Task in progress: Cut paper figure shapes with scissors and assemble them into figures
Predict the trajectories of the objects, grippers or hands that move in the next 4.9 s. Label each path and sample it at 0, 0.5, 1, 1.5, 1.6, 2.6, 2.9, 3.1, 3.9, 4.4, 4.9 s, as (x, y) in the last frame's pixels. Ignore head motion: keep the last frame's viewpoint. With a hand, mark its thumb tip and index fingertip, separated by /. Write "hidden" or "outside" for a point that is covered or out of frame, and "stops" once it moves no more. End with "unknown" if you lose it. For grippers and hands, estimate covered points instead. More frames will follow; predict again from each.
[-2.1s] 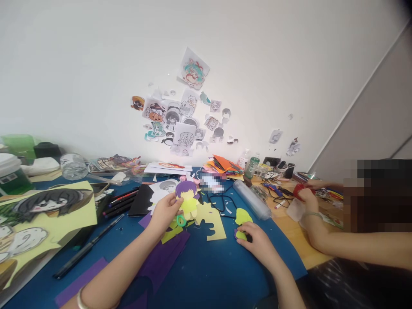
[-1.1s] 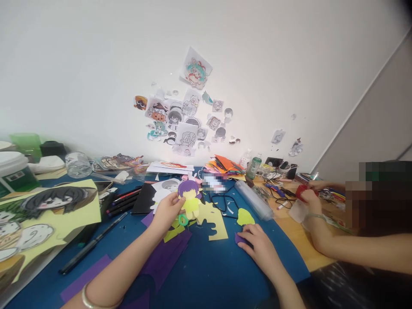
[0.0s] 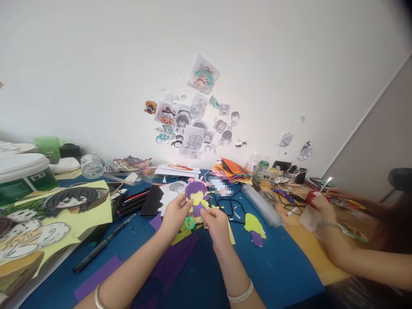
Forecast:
yellow paper doll with purple hair: (196, 199) (196, 200) (197, 201) (199, 203) (198, 203) (203, 209) (204, 208) (204, 207) (168, 177) (201, 198) (220, 200)
small purple paper dress cutout: (198, 209) (198, 209) (198, 211) (197, 213) (197, 213) (201, 219) (200, 219) (201, 218) (169, 187) (198, 210) (216, 209)
green scissors: (190, 223) (190, 223) (190, 223) hidden hidden hidden hidden hidden (194, 215) stops
left hand: (197, 198)/(195, 199) (197, 199)/(195, 199) (197, 199)/(196, 201) (196, 200)/(196, 202) (196, 200)/(195, 203) (200, 206)/(198, 203) (201, 202)/(200, 204) (197, 199)/(198, 206) (168, 183)/(166, 183) (199, 202)/(197, 200) (194, 197)/(193, 204)
right hand: (201, 209)/(205, 222) (202, 208)/(208, 220) (200, 210)/(202, 208) (197, 213)/(198, 207) (197, 214)/(198, 206) (209, 206)/(209, 202) (205, 208)/(209, 200) (206, 206)/(210, 198) (212, 205)/(209, 204) (209, 207)/(222, 192) (221, 201)/(231, 189)

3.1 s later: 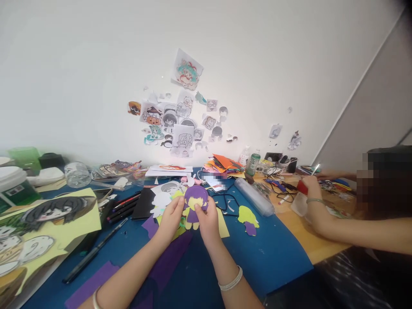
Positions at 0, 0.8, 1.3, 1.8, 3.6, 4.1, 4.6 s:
yellow paper doll with purple hair: (195, 204) (156, 179) (191, 196) (212, 196) (221, 207) stops
small purple paper dress cutout: (192, 215) (157, 188) (188, 208) (208, 205) (224, 213) stops
left hand: (187, 197)/(189, 204) (156, 184)/(155, 184) (188, 200)/(188, 198) (184, 196)/(184, 202) unknown
right hand: (197, 204)/(201, 195) (203, 201)/(201, 201) (199, 204)/(213, 188) (213, 196)/(222, 184) (153, 235)/(149, 238) (160, 227)/(157, 230) (162, 223)/(161, 224)

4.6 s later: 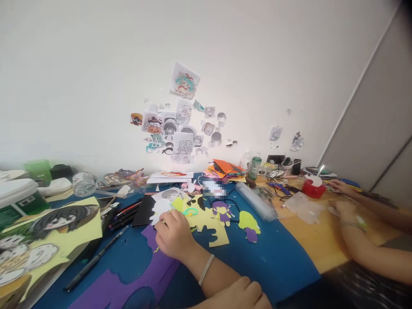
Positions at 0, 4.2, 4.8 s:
green scissors: (189, 212) (210, 188) (201, 191)
lime green paper scrap with cut holes: (182, 209) (182, 209) (172, 211)
right hand: (161, 230)/(160, 232) (206, 193)/(210, 187) (197, 198)/(200, 191)

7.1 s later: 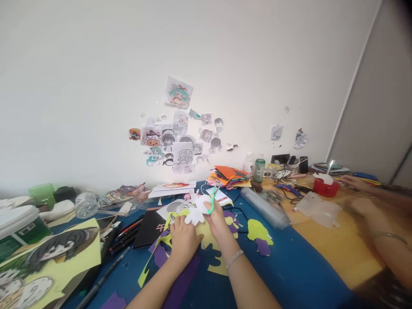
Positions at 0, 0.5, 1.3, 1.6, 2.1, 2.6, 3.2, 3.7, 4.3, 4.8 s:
green scissors: (212, 200) (224, 198) (182, 220) (182, 221) (220, 199) (213, 199) (213, 202) (210, 204) (211, 202) (215, 202)
white paper figure template: (198, 209) (209, 206) (188, 209) (188, 208) (187, 210) (186, 212) (187, 208) (185, 209) (178, 205) (180, 206)
pale yellow paper sheet with cut holes: (208, 236) (182, 215) (188, 205) (188, 207) (187, 211) (187, 214) (187, 215) (184, 217) (181, 214) (182, 212)
left hand: (198, 234)/(193, 218) (170, 209)/(172, 203) (186, 215)/(190, 208) unknown
right hand: (204, 203)/(204, 197) (214, 200)/(215, 195) (196, 220)/(186, 211) (197, 219)/(186, 210) (209, 202)/(214, 196) (201, 206)/(205, 198) (202, 206)/(207, 199) (199, 207)/(204, 202) (199, 206)/(204, 201) (204, 204)/(210, 199)

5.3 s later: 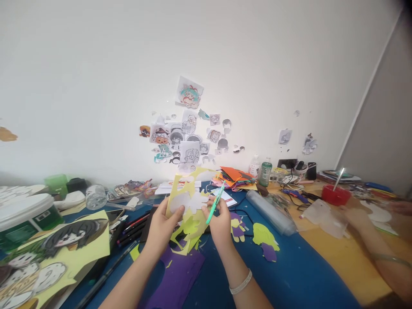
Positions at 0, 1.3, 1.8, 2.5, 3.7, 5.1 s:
left hand: (185, 205)/(181, 196) (182, 203)/(180, 194) (178, 201)/(182, 193) (175, 200)/(181, 197) (183, 205)/(188, 197) (180, 202)/(186, 199)

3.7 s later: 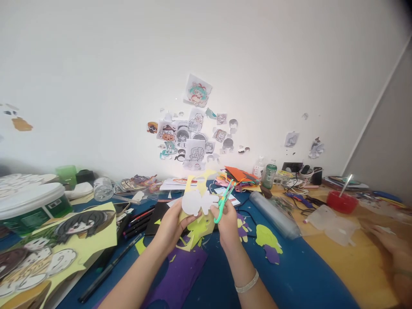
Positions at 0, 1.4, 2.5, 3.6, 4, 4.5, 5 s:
green scissors: (223, 202) (222, 202) (218, 204) (222, 203) (216, 207) (216, 207) (220, 204)
white paper figure template: (198, 202) (199, 203) (197, 204) (194, 209) (193, 207) (191, 211) (196, 201)
pale yellow paper sheet with cut holes: (198, 211) (196, 213) (195, 213) (195, 219) stops
left hand: (190, 201)/(194, 194) (186, 199)/(192, 196) (189, 198)/(190, 190) (182, 198)/(185, 190) (184, 199)/(185, 191) (184, 200)/(191, 199) (191, 206)/(189, 202)
right hand: (210, 205)/(216, 195) (210, 206)/(214, 197) (207, 208)/(210, 199) (210, 209)/(214, 198) (209, 213)/(209, 204) (208, 215)/(207, 205) (210, 209)/(212, 201)

